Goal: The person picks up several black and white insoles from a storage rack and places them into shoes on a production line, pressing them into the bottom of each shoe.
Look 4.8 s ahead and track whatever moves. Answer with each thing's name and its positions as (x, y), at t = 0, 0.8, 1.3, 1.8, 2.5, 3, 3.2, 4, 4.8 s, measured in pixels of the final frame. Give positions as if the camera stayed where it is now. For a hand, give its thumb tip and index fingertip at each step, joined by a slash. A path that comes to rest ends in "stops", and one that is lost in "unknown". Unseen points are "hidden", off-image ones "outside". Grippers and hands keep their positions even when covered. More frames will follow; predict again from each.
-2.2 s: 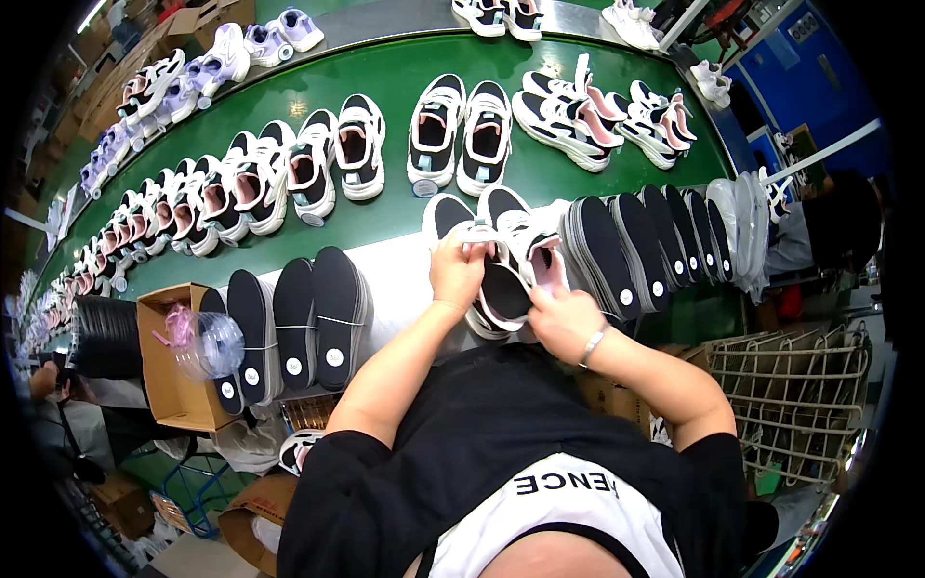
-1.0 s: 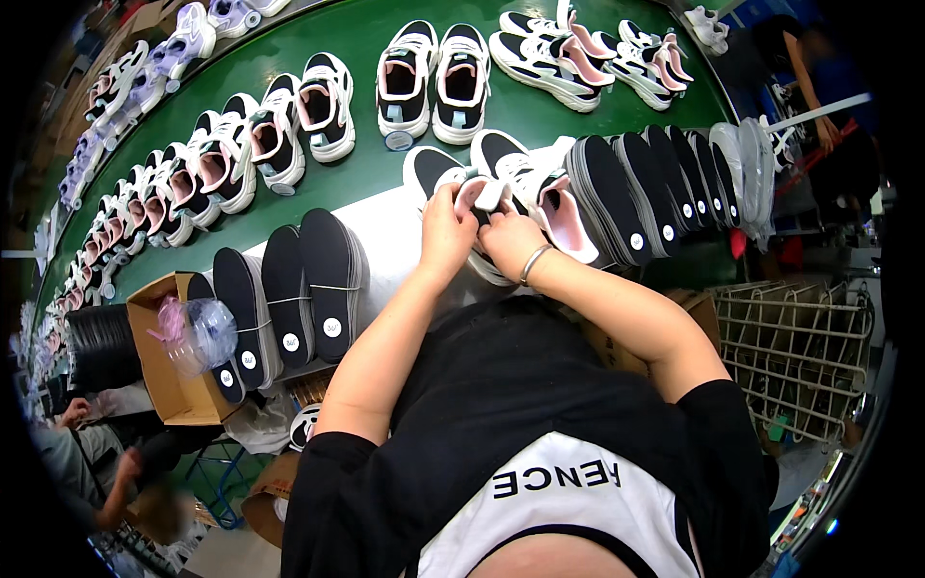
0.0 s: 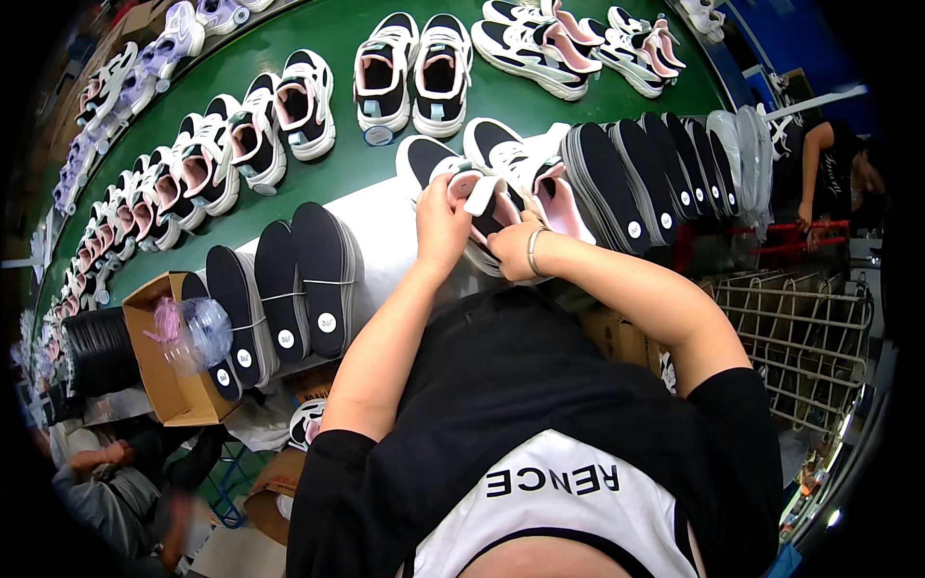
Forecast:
black and white sneaker: (528, 179) (549, 182) (534, 184) (539, 182) (532, 179) (545, 180) (546, 180) (557, 174) (568, 176)
black insole: (486, 221) (465, 211) stops
black insole: hidden (639, 158) (599, 232) (579, 203) (550, 186) (564, 190) (565, 191) (570, 188) (582, 197)
left hand: (463, 201)/(456, 179) (558, 201)/(537, 149) (539, 149)/(516, 152) (543, 160)/(525, 153) (537, 159)/(521, 159) (542, 156)/(524, 155) (545, 155)/(527, 154) (559, 183)/(548, 153) (526, 207)/(518, 191)
right hand: (508, 268)/(507, 258) (640, 194)/(657, 183) (589, 229)/(594, 233) (601, 241)/(613, 232) (577, 225)/(570, 221) (588, 235)/(582, 222) (592, 237)/(586, 230) (563, 210)/(557, 215) (615, 181)/(612, 186)

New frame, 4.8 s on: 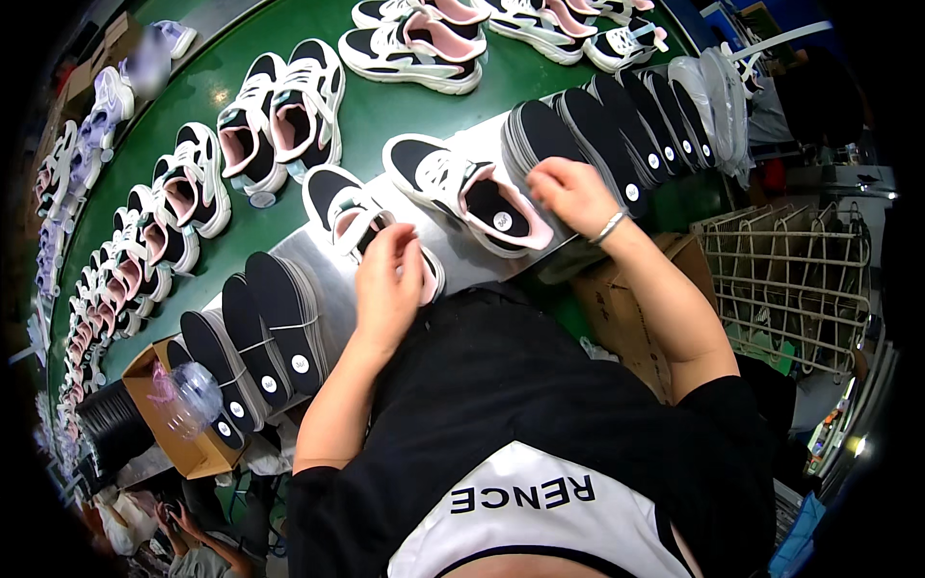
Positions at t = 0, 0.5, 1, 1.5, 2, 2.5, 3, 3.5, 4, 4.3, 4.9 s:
black and white sneaker: (354, 223) (365, 191) (393, 166) (373, 71) (366, 56) stops
black and white sneaker: (465, 195) (432, 194) (458, 170) (437, 67) (421, 37) stops
black and white sneaker: (410, 59) (410, 59) (405, 56) outside (425, 39) (428, 173) (435, 180) (442, 182) stops
black and white sneaker: (419, 13) (419, 13) (408, 12) outside (506, 4) (491, 154) (523, 146) stops
black insole: (373, 240) (374, 223) (400, 193) (390, 146) (381, 99) (372, 53) stops
black insole: (494, 210) (442, 226) (466, 207) (441, 66) (434, 52) (425, 35) stops
black insole: hidden hidden hidden hidden hidden hidden (590, 138) (613, 131) (483, 190) stops
left hand: (417, 247)/(408, 228) (428, 234)/(393, 229) (446, 211)/(424, 196) (417, 74)/(408, 69) (391, 118)/(360, 104) (460, 232)/(397, 194) (434, 151)/(424, 145) (439, 148)/(436, 153) (446, 146)/(438, 145) (433, 154)/(428, 152) (452, 196)/(435, 172)
right hand: (532, 183)/(532, 187) (490, 197)/(488, 188) (470, 77)/(472, 61) outside (555, 116)/(568, 96) (526, 218)/(528, 200) (590, 165)/(604, 145) (609, 154)/(623, 150) (524, 213)/(527, 211) (523, 221)/(523, 219) (510, 225)/(511, 221)

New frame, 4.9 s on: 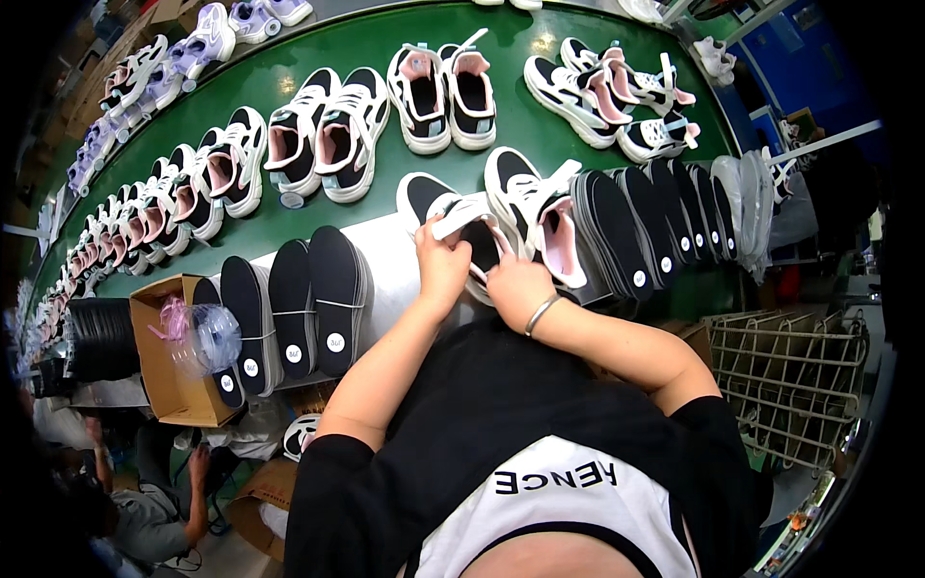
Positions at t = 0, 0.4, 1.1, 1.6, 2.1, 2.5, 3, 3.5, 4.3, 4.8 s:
black and white sneaker: (455, 231) (449, 218) (445, 218) (452, 224) (481, 230) (474, 233) (485, 233) (434, 241) (462, 222) (462, 222)
black and white sneaker: (535, 217) (535, 217) (535, 217) (535, 217) (535, 217) (535, 217) (535, 217) (535, 217) (556, 227) (547, 226)
black insole: (481, 246) (468, 234) (460, 236) (480, 242) (498, 248) (493, 255) (503, 253) (442, 263) (472, 251) (472, 251)
black insole: hidden hidden hidden hidden hidden hidden hidden hidden (626, 286) (594, 250)
left hand: (459, 244)/(450, 219) (471, 247)/(479, 224) (459, 250)/(461, 227) (465, 252)/(458, 233) (480, 246)/(478, 231) (473, 255)/(468, 238) (488, 247)/(486, 231) (434, 246)/(436, 219) (571, 205)/(563, 204) (566, 210)/(554, 212)
right hand: (503, 283)/(505, 279) (483, 272)/(486, 264) (472, 271)/(473, 268) (461, 268)/(457, 243) (524, 300)/(519, 296) (514, 285)/(504, 270) (523, 302)/(519, 295) (584, 226)/(578, 207) (612, 273)/(615, 283) (616, 296)/(624, 269)

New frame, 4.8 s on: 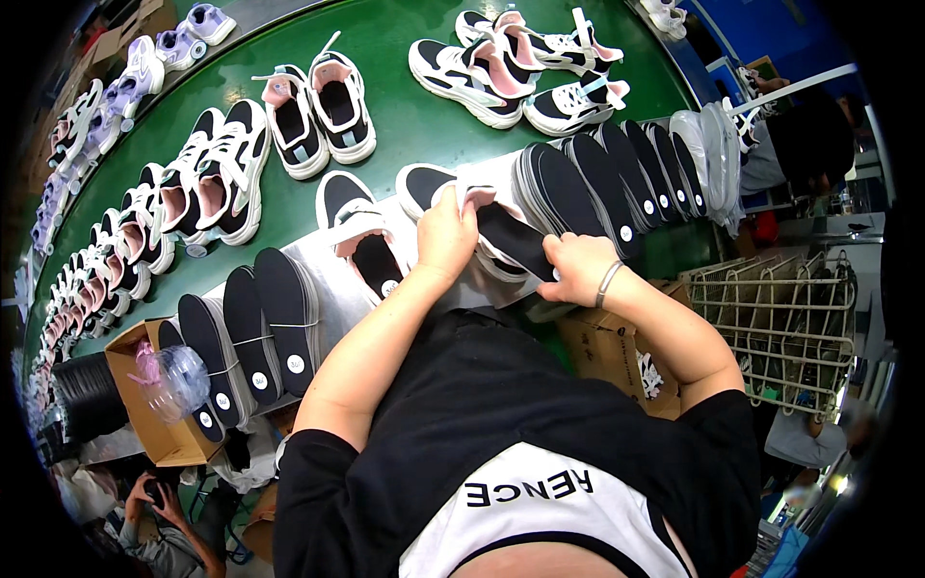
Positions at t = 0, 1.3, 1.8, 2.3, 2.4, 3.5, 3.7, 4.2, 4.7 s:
black and white sneaker: (462, 221) (474, 218) (476, 217) (475, 210) (471, 205) (496, 207) (493, 209) (460, 204) (454, 200)
black insole: (516, 241) (502, 213) (512, 210) (522, 203) (523, 201) (544, 197) (555, 197) (511, 203) (506, 204)
left hand: (474, 202)/(462, 206) (480, 198)/(468, 200) (469, 221)/(468, 207) (478, 210)/(475, 197) (486, 209)/(487, 192) (498, 199)/(493, 187) (492, 200)/(486, 192) (453, 184)/(450, 177) (457, 189)/(449, 182)
right hand: (548, 291)/(556, 258) (522, 256)/(521, 252) (525, 255)/(511, 241) (507, 250)/(504, 248) (504, 249)/(500, 245) (527, 241)/(520, 240) (550, 243)/(541, 233) (480, 237)/(477, 236) (470, 230)/(473, 222)

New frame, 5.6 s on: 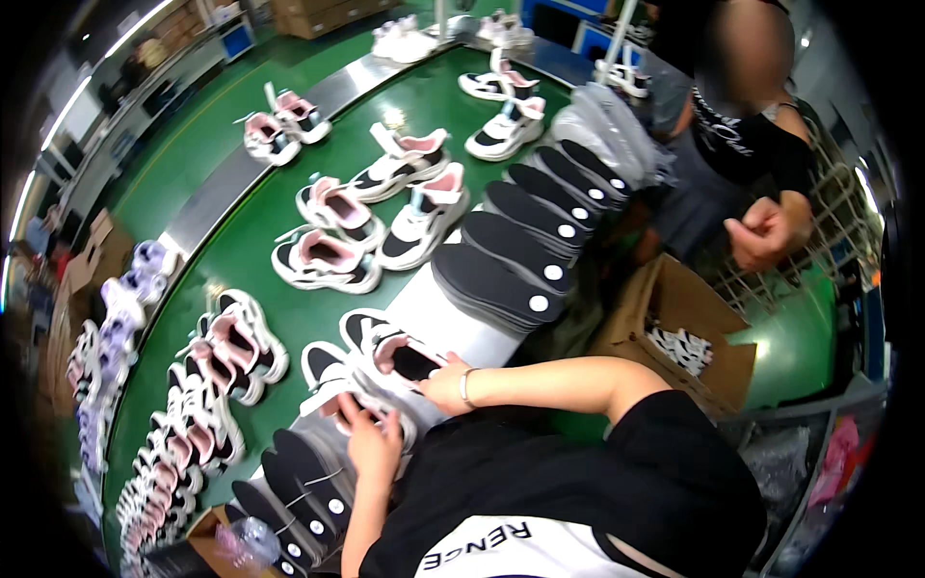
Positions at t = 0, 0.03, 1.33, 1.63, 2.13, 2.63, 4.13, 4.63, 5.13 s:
black and white sneaker: (347, 393) (346, 391) (325, 397) (330, 387) (305, 340) (270, 301) stops
black and white sneaker: (393, 355) (393, 355) (377, 401) (387, 390) (360, 342) (307, 276) stops
black and white sneaker: (327, 263) (327, 263) (327, 263) (327, 263) (325, 240) (343, 187) (391, 359) (399, 357) (399, 352)
black and white sneaker: (341, 212) (341, 212) (341, 212) (341, 212) (336, 196) (368, 155) (415, 302) stops
black and white sneaker: (423, 218) (423, 218) (415, 211) (432, 148) (435, 163) stops
black and white sneaker: (397, 166) (397, 166) (400, 170) (444, 120) (450, 131) stops
black insole: (415, 364) (413, 365) hidden hidden hidden (296, 277) stops
black insole: hidden hidden hidden hidden hidden hidden (493, 248) (438, 360) (435, 348)
left hand: (389, 413)/(338, 394) (396, 411)/(341, 392) (369, 428)/(336, 405) (378, 413)/(348, 394) (340, 357)/(304, 331) (291, 234)/(324, 208) (420, 358)/(378, 343) (392, 328)/(386, 328) (395, 323)/(383, 326)
right hand: (442, 404)/(430, 396) (437, 406)/(428, 397) (426, 164)/(436, 160) (442, 123)/(440, 118) (345, 233)/(351, 233) (392, 203)/(396, 203) (511, 277)/(517, 254) (482, 363)/(484, 361) (474, 359)/(468, 339)

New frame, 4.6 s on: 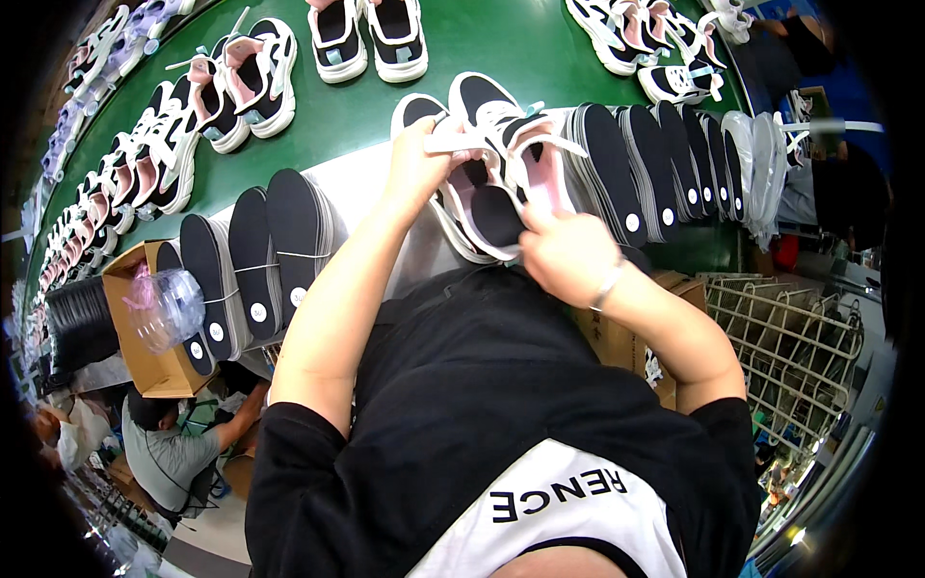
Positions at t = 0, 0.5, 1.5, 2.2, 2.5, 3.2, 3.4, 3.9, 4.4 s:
black and white sneaker: (455, 181) (455, 174) (460, 166) (463, 177) (469, 166) (468, 166) (470, 164) (474, 159) (436, 157)
black and white sneaker: (513, 147) (513, 147) (513, 147) (513, 147) (513, 147) (513, 147) (513, 147) (513, 147) (545, 140)
black insole: (496, 215) (497, 199) (488, 165) (489, 203) (498, 187) (482, 187) (486, 184) (496, 177) (472, 167)
left hand: (465, 144)/(455, 139) (470, 141)/(451, 134) (468, 177)/(456, 134) (450, 200)/(445, 163) (464, 187)/(457, 151) (474, 217)/(451, 169) (475, 218)/(456, 170) (472, 200)/(460, 158) (558, 177)/(556, 123)
right hand: (539, 255)/(540, 254) (528, 244)/(539, 219) (475, 208)/(487, 202) (527, 175)/(516, 168) (512, 254)/(514, 228) (480, 222)/(487, 217) (469, 206)/(479, 199) (487, 228)/(486, 224) (576, 216)/(578, 202)

